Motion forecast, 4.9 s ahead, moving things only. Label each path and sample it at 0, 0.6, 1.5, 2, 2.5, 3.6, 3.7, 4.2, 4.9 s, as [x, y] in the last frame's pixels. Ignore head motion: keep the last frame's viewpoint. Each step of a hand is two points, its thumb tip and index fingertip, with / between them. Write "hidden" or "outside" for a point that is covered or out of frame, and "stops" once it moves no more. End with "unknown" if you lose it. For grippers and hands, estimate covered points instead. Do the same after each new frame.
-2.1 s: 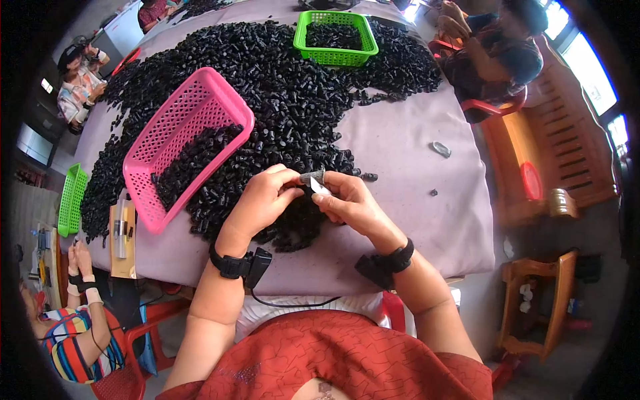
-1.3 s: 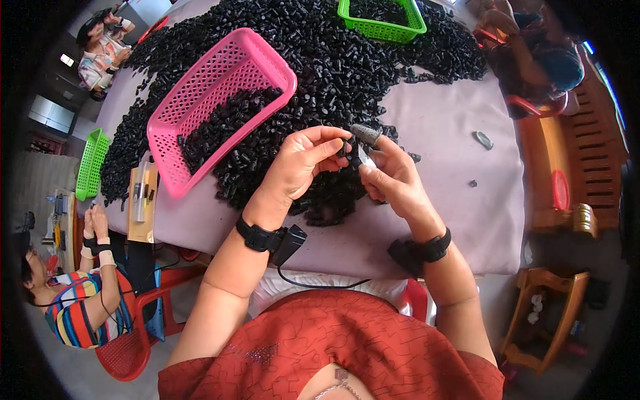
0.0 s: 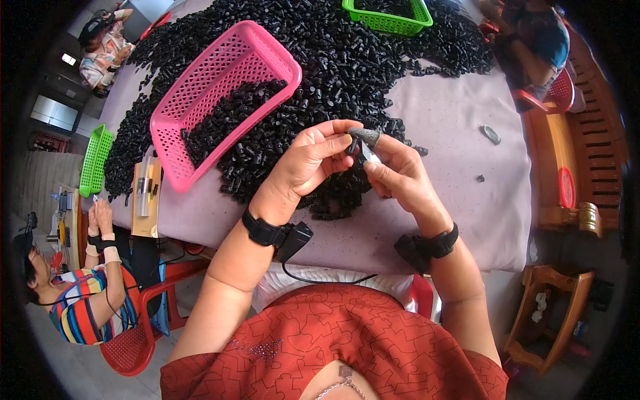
small black plastic part: [354, 146] [340, 134] [353, 148] [354, 153] stops
left hand: [346, 136]/[357, 126] [333, 124]/[340, 121] [348, 136]/[358, 125] [351, 140]/[363, 129] stops

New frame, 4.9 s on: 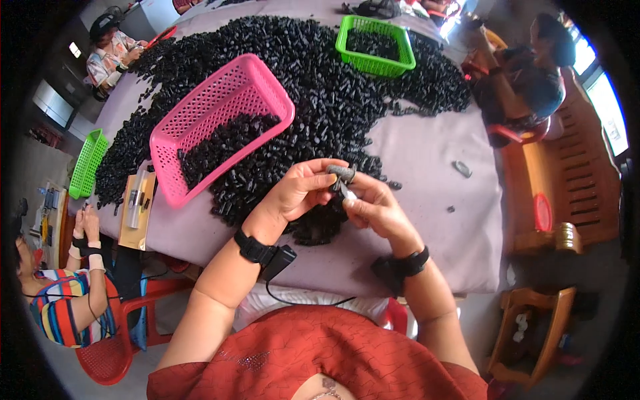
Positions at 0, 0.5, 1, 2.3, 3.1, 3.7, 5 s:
small trimming knife: [348, 194] [359, 183] [364, 202] [360, 211] [359, 211] [359, 211] [310, 234]
small black plastic part: [335, 186] [248, 136] hidden hidden hidden hidden hidden
small black plastic part: hidden hidden hidden hidden hidden [271, 198] [296, 224]
left hand: [333, 176]/[345, 164] [243, 135]/[244, 123] [263, 175]/[261, 159] [283, 210]/[280, 201] [283, 211]/[282, 202] [271, 203]/[272, 191] [287, 216]/[298, 200]
right hand: [347, 199]/[334, 173] [354, 189]/[342, 168] [358, 207]/[348, 188] [355, 217]/[355, 218] [356, 217]/[360, 223] [355, 218]/[358, 223] [305, 245]/[294, 216]

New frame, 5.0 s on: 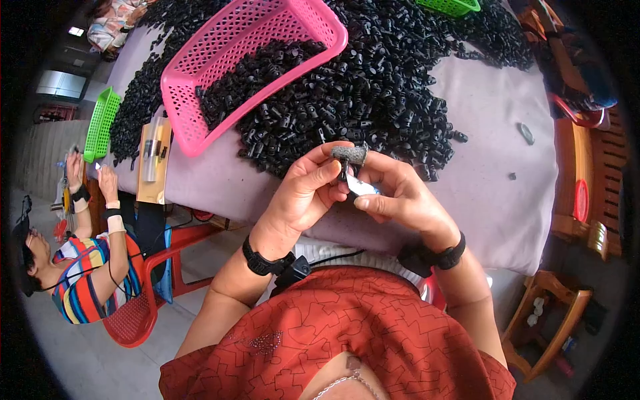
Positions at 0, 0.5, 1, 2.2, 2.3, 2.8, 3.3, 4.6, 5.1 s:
small trimming knife: [362, 187] [364, 183] [361, 194] [376, 172] [378, 171] [452, 149] [443, 116] [419, 121] [416, 123]
small black plastic part: [343, 172] [346, 178] [345, 181] [294, 129] [248, 72] hidden hidden hidden hidden
left hand: [333, 163]/[346, 143] [337, 171]/[349, 147] [336, 175]/[350, 146] [284, 123]/[290, 106] [248, 75]/[246, 53] [396, 128]/[399, 106] [400, 123]/[408, 110] [370, 114]/[373, 103] [371, 109]/[378, 98]
right hand: [356, 202]/[342, 163] [360, 199]/[344, 166] [359, 209]/[338, 169] [370, 182]/[353, 155] [372, 178]/[356, 156] [452, 130]/[441, 106] [442, 108]/[432, 107] [411, 125]/[411, 129] [407, 130]/[405, 128]

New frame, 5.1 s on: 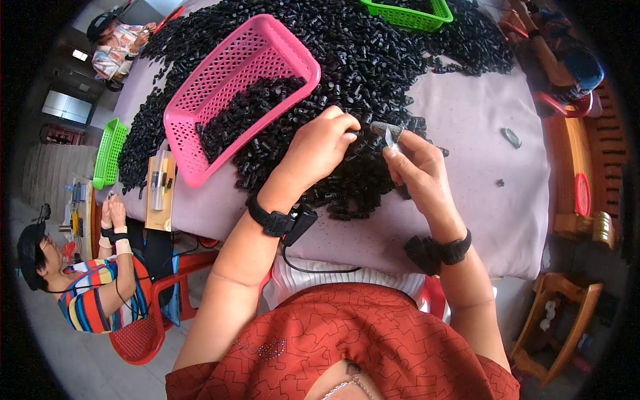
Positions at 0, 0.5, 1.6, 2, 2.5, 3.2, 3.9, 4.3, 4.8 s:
small trimming knife: [392, 144] [377, 159] [372, 170] [372, 168] [377, 159] [379, 163] [401, 142] [395, 143] [372, 167]
small black plastic part: [353, 133] [363, 146] [362, 154] [362, 154] [363, 156] [358, 148] hidden hidden hidden
small black plastic part: hidden hidden hidden hidden hidden hidden [364, 132] [360, 135] [356, 149]
left hand: [351, 135]/[357, 124] [353, 137]/[365, 133] [349, 145]/[362, 144] [350, 145]/[360, 146] [353, 146]/[361, 149] [346, 138]/[353, 139] [358, 141]/[359, 127] [362, 143]/[362, 133] [347, 139]/[355, 129]
right hand: [383, 151]/[383, 149] [373, 169]/[368, 131] [367, 180]/[359, 139] [369, 181]/[359, 140] [371, 171]/[360, 141] [376, 170]/[365, 137] [394, 142]/[386, 137] [388, 150]/[385, 147] [368, 176]/[363, 137]

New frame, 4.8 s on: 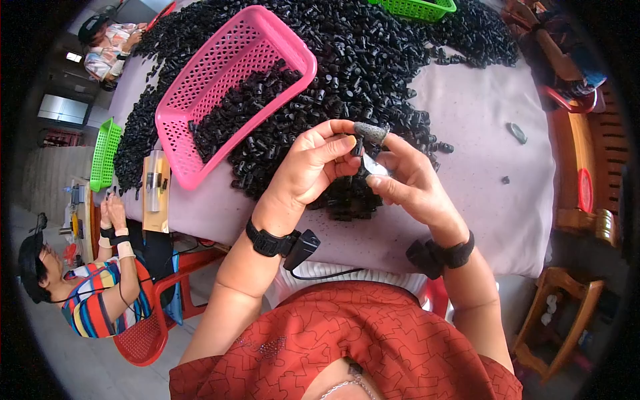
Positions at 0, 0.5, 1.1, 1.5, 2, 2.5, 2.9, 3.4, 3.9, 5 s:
small trimming knife: [374, 167] [372, 167] [375, 166] [373, 169] [382, 161] [387, 150] [388, 151] [387, 150] [398, 145] [374, 164]
small black plastic part: hidden hidden hidden hidden hidden hidden hidden [344, 124] [380, 146] [368, 145]
left hand: [348, 137]/[355, 125] [354, 141]/[361, 127] [355, 142]/[367, 133] [356, 140]/[366, 131] [351, 138]/[360, 127] [278, 88]/[272, 74] [346, 135]/[338, 124] [341, 128]/[345, 118] [370, 153]/[375, 141] [357, 135]/[366, 141]
right hand: [370, 177]/[364, 134] [368, 182]/[362, 134] [370, 177]/[361, 138] [371, 179]/[360, 139] [377, 170]/[365, 135] [380, 158]/[369, 131] [381, 159]/[370, 140] [380, 158]/[371, 144] [385, 154]/[381, 124] [370, 174]/[366, 132]

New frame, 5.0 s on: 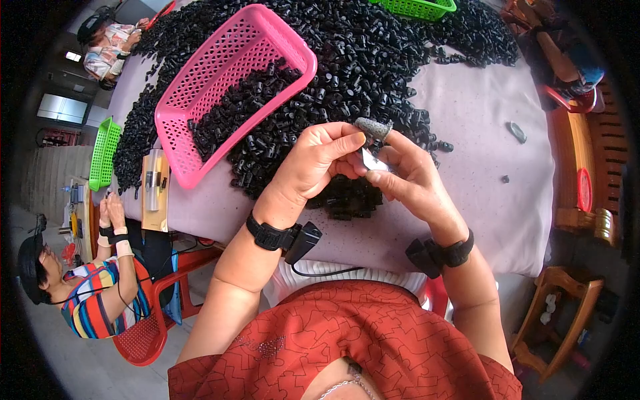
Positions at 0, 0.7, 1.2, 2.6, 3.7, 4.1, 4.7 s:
small trimming knife: [373, 162] [378, 159] [377, 160] [378, 159] [389, 149] [389, 148] [382, 154]
small black plastic part: [367, 143] [364, 149] [365, 150] [363, 151] [355, 133] stops
left hand: [356, 134]/[365, 139] [355, 137]/[366, 136] [356, 138]/[366, 141] [356, 138]/[366, 140] [349, 132]/[357, 123] [346, 130]/[356, 124] [346, 129]/[357, 118]
right hand: [369, 172]/[365, 131] [375, 167]/[366, 131] [373, 173]/[365, 132] [374, 170]/[364, 131] [383, 156]/[373, 128] [381, 158]/[372, 136] [377, 162]/[371, 126]

